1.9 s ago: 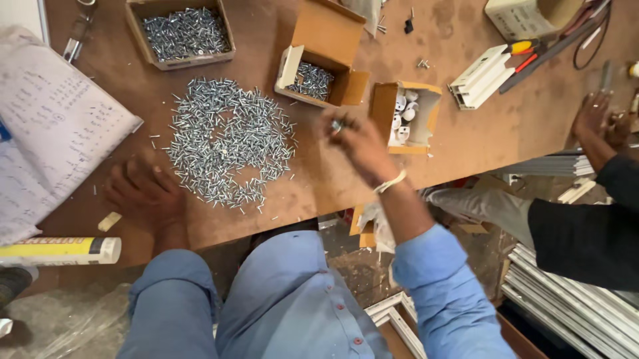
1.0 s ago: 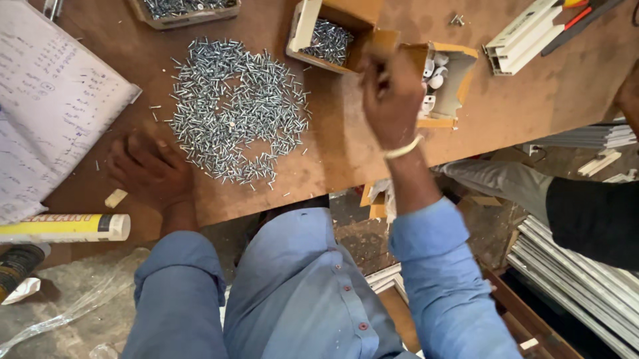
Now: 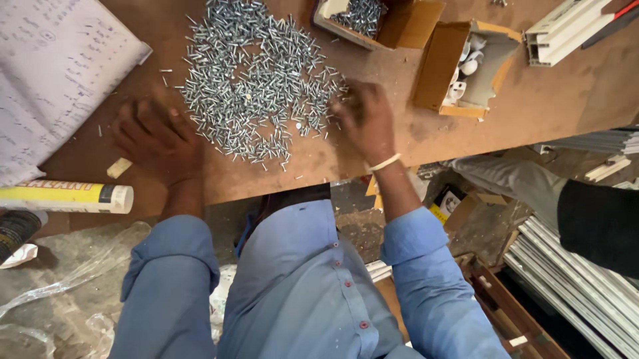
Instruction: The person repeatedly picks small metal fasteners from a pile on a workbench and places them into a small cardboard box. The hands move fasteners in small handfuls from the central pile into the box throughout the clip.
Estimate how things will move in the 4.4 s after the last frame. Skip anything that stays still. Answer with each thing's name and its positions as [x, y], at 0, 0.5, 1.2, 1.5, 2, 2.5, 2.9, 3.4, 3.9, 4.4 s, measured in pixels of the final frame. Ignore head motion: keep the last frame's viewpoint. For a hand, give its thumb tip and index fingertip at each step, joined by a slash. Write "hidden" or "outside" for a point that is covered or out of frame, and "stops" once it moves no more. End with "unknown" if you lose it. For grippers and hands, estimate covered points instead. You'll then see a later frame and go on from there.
handful of small silver screws: hidden hidden hidden hidden hidden [332, 121] [358, 115] [351, 116] [350, 113] [377, 84]
left hand: [167, 111]/[147, 101] [174, 114]/[154, 105] [177, 114]/[157, 104] [179, 114]/[161, 107] [183, 115]/[164, 107] stops
right hand: [337, 108]/[346, 86] [293, 137]/[318, 92] [367, 104]/[382, 78] [351, 100]/[361, 75] [328, 145]/[342, 98] [323, 133]/[329, 108] [362, 122]/[355, 103] [346, 120]/[344, 107] [367, 98]/[343, 102] [382, 90]/[378, 71]

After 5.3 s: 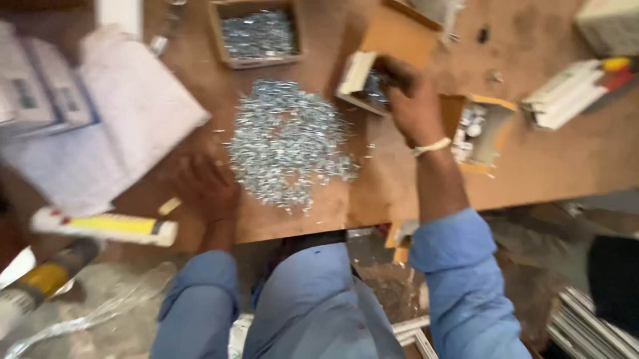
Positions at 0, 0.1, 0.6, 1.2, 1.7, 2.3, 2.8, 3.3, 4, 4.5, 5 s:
handful of small silver screws: hidden hidden [349, 172] [354, 180] [377, 185] [367, 177] [391, 89] [391, 94] [388, 99] [384, 96] hidden
left hand: [212, 157]/[196, 150] [215, 158]/[200, 153] [218, 162]/[204, 159] [217, 164]/[204, 160] [216, 166]/[205, 161] [217, 167]/[205, 163] [217, 170]/[206, 165] [222, 172]/[209, 166] [225, 178]/[213, 172] [227, 176]/[213, 173] [229, 182]/[214, 178]
right hand: [390, 90]/[379, 56] [390, 90]/[383, 50] [355, 174]/[376, 136] [347, 181]/[350, 172] [390, 171]/[380, 177] [368, 160]/[361, 172] [388, 98]/[386, 76] [378, 81]/[379, 88] [381, 92]/[381, 86] [393, 112]/[380, 80] [400, 166]/[407, 155]

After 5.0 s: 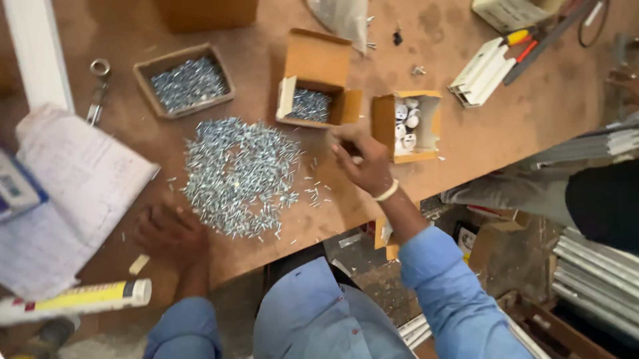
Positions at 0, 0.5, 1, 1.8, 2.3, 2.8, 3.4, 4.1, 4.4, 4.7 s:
handful of small silver screws: hidden hidden hidden hidden [293, 193] [324, 190] [317, 186] [342, 102] [340, 105] [338, 100]
right hand: [337, 149]/[340, 136] [313, 206]/[312, 190] [311, 247]/[313, 240] [284, 220]/[292, 170] [291, 199]/[288, 190] [329, 177]/[320, 182] [308, 172]/[300, 182] [341, 110]/[333, 103] [337, 111]/[331, 104] [338, 105]/[329, 96]

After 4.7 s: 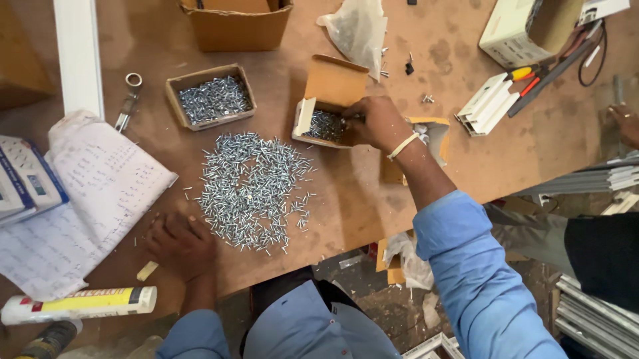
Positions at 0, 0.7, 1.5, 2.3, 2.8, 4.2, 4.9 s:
handful of small silver screws: hidden hidden hidden [319, 194] [314, 225] [359, 121] [359, 114]
right hand: [352, 122]/[344, 113] [339, 106]/[340, 100] [282, 211]/[273, 170] [327, 186]/[313, 183] [311, 209]/[304, 215] [345, 116]/[345, 114] [359, 117]/[350, 103]

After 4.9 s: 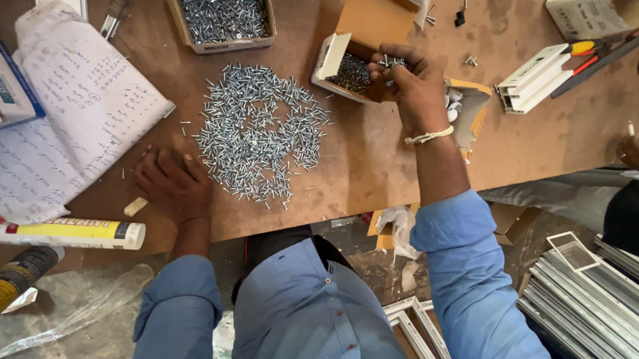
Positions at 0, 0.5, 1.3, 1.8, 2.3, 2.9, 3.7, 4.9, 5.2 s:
handful of small silver screws: [391, 63] [401, 64] [413, 67] [413, 62] hidden hidden hidden hidden hidden
left hand: [184, 154]/[169, 152] [183, 153]/[168, 149] [183, 155]/[169, 151] [181, 152]/[166, 148] [183, 150]/[167, 148] [181, 150]/[163, 145] [179, 152]/[162, 147] [274, 301]/[295, 291] [274, 289]/[321, 287]
right hand: [391, 66]/[384, 47] [382, 55]/[383, 48] [401, 60]/[398, 47] [398, 55]/[401, 44] [368, 115]/[373, 82] [262, 176]/[255, 130] [310, 160]/[299, 147] [293, 341]/[294, 334] [274, 349]/[280, 326]

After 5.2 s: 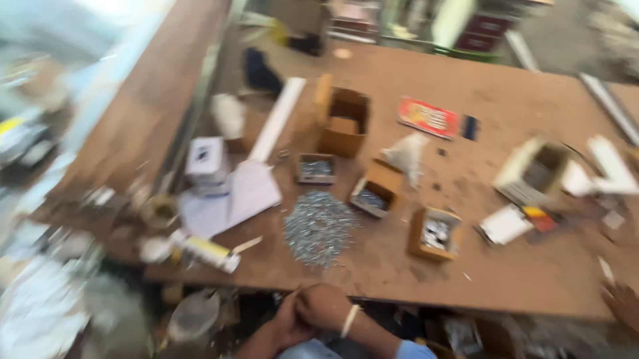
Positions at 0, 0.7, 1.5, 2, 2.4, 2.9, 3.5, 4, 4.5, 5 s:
handful of small silver screws: hidden hidden [280, 268] [247, 250] [313, 244] [337, 239] [325, 250] [303, 261] [301, 263] [305, 245]
left hand: [306, 285]/[335, 294] [260, 257]/[280, 264] [288, 255]/[285, 263] [251, 231]/[247, 243] [312, 230]/[328, 232] [336, 218]/[358, 225] [329, 234]/[340, 237] [307, 245]/[320, 251] [303, 247]/[315, 254] [311, 233]/[311, 241]
right hand: [301, 303]/[305, 302] [256, 283]/[256, 285] [368, 203]/[371, 197] [383, 171]/[382, 167] [371, 206]/[369, 209] [339, 233]/[348, 209] [335, 235]/[336, 232] [382, 176]/[386, 174] [388, 170]/[389, 165] [352, 216]/[349, 223]

